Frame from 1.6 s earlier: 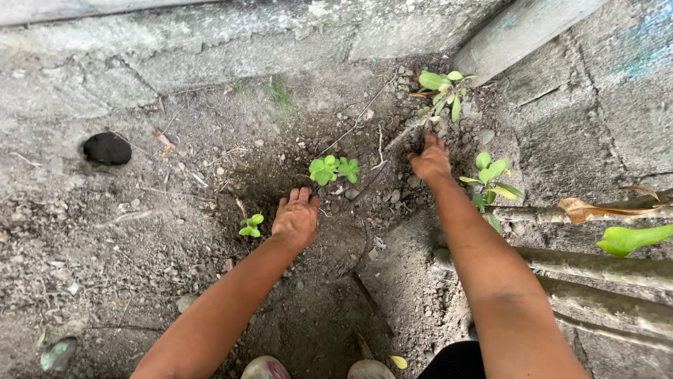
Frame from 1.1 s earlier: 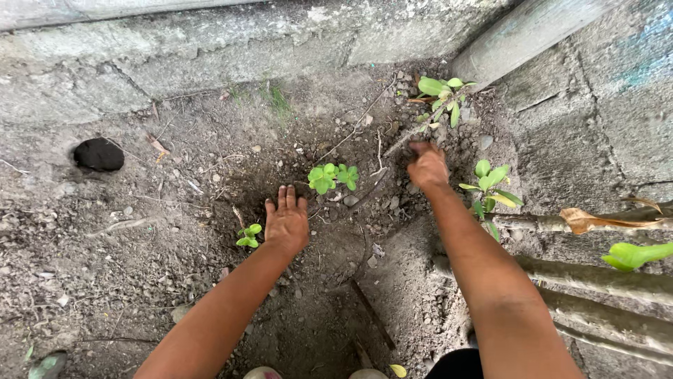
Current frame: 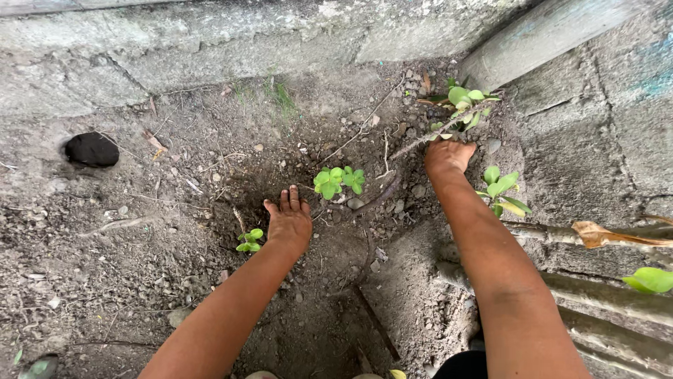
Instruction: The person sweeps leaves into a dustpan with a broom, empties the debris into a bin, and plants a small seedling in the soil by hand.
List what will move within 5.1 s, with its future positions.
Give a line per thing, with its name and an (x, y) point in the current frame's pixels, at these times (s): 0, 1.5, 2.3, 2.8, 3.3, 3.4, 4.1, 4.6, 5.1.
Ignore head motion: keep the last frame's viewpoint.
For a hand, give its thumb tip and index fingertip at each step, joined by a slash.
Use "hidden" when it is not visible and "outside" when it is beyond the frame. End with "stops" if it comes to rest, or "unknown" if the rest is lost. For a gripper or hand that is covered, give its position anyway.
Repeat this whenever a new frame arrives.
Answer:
left hand: (293, 232)/(300, 198) (294, 232)/(301, 196) (291, 236)/(300, 196) (290, 243)/(303, 198) (371, 264)/(370, 256) (378, 262)/(379, 244) (377, 255)/(376, 234) outside/(296, 324) outside
right hand: (436, 161)/(446, 136) (428, 174)/(437, 172) (421, 163)/(414, 139) (433, 188)/(432, 171) (435, 183)/(451, 175) (434, 184)/(449, 177) (419, 181)/(431, 168) (402, 299)/(398, 286) outside

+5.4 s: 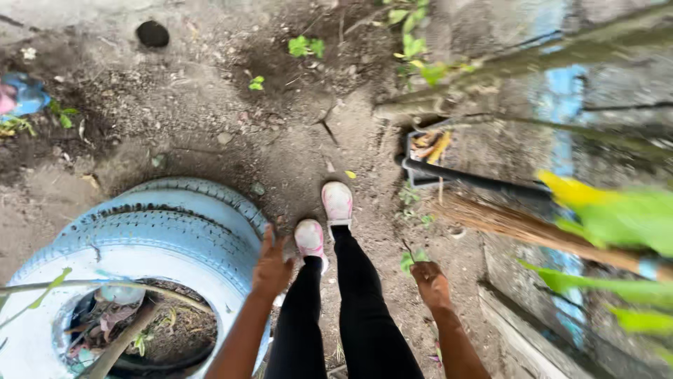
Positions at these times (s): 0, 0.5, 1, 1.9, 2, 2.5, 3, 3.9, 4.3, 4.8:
stick broom with blue band: (552, 234) (552, 234) (552, 234) (539, 230) (537, 233) (509, 271) (483, 377) outside (464, 367) outside
gray dustpan with long black handle: (429, 156) (429, 156) (429, 156) (446, 160) (444, 163) (440, 157) (457, 190) (467, 269) (470, 295) (459, 310)
left hand: (293, 260)/(285, 234) (274, 292)/(268, 274) (423, 274)/(424, 260) (532, 227)/(530, 187) (526, 222)/(519, 186) (514, 221)/(526, 204) (523, 265)/(538, 257) (541, 375)/(552, 367) outside outside
right hand: (416, 267)/(417, 262) (530, 330)/(544, 321) (608, 298)/(622, 277) (612, 264)/(624, 245) (613, 265)/(629, 244) (575, 325)/(583, 318) outside outside outside outside

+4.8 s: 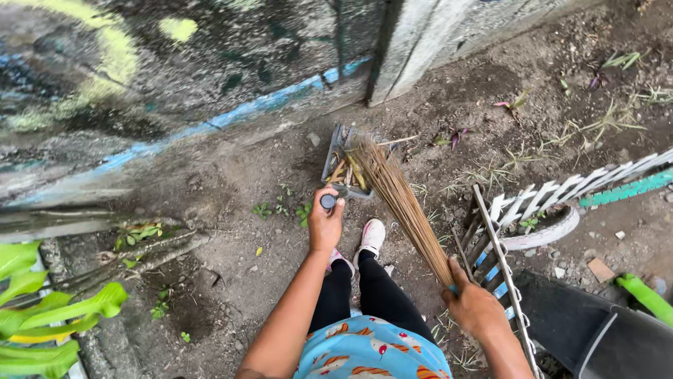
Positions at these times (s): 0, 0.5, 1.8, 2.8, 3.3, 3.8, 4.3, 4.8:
stick broom with blue band: (405, 211) (407, 206) (498, 192) outside outside outside outside outside
gray dustpan with long black handle: (352, 165) (393, 161) (505, 131) outside outside outside outside outside
left hand: (343, 200)/(336, 192) (380, 128)/(363, 118) (489, 110)/(490, 94) outside outside outside (672, 297)/(657, 291) (603, 275)/(593, 279)
right hand: (442, 289)/(453, 255) (437, 275)/(440, 248) (496, 276)/(514, 251) outside outside outside outside outside

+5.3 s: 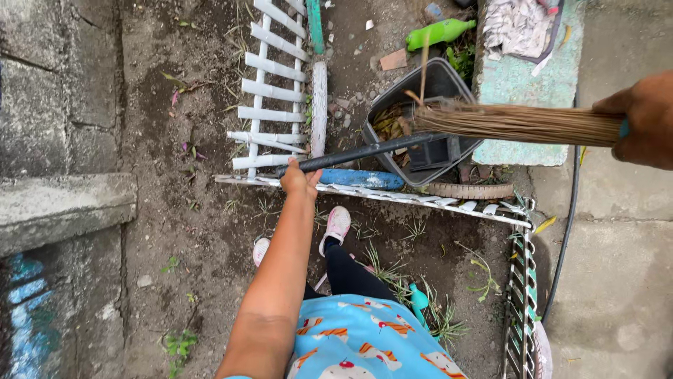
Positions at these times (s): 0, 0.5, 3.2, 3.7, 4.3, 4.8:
stick broom with blue band: (520, 124) (538, 129) (407, 117) (45, 74) (153, 1) outside
gray dustpan with long black handle: (433, 142) (432, 143) outside (34, 192) (68, 146) outside
left hand: (291, 157)/(300, 161) (288, 157)/(297, 163) outside outside (35, 190)/(18, 186) outside
right hand: (624, 145)/(608, 96) (631, 158)/(621, 106) (439, 251)/(473, 204) (175, 179)/(170, 127) (244, 56)/(235, 21) outside

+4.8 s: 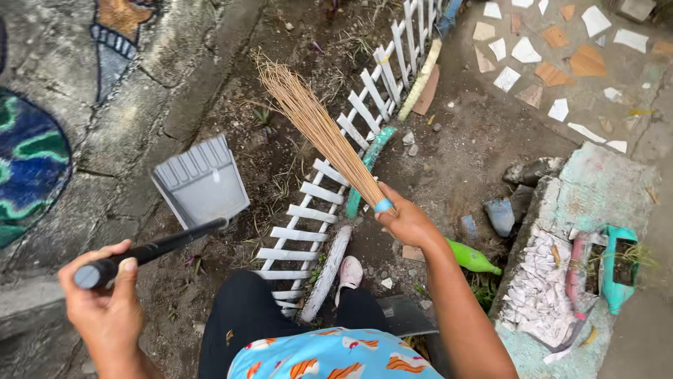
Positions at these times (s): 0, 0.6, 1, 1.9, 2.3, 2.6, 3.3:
stick broom with blue band: (326, 137) (399, 58) outside (396, 37) (363, 82) (291, 166) (251, 229)
gray dustpan with long black handle: (203, 189) (350, 68) outside (454, 124) (443, 175) (414, 221) (380, 240)
left hand: (132, 263)/(106, 261) (304, 82)/(288, 75) outside (487, 117)/(465, 116) (472, 286)/(473, 290) (471, 322)/(470, 320) (448, 344)/(461, 340)
right hand: (377, 219)/(380, 184) (441, 148)/(441, 129) (488, 42)/(491, 7) unknown

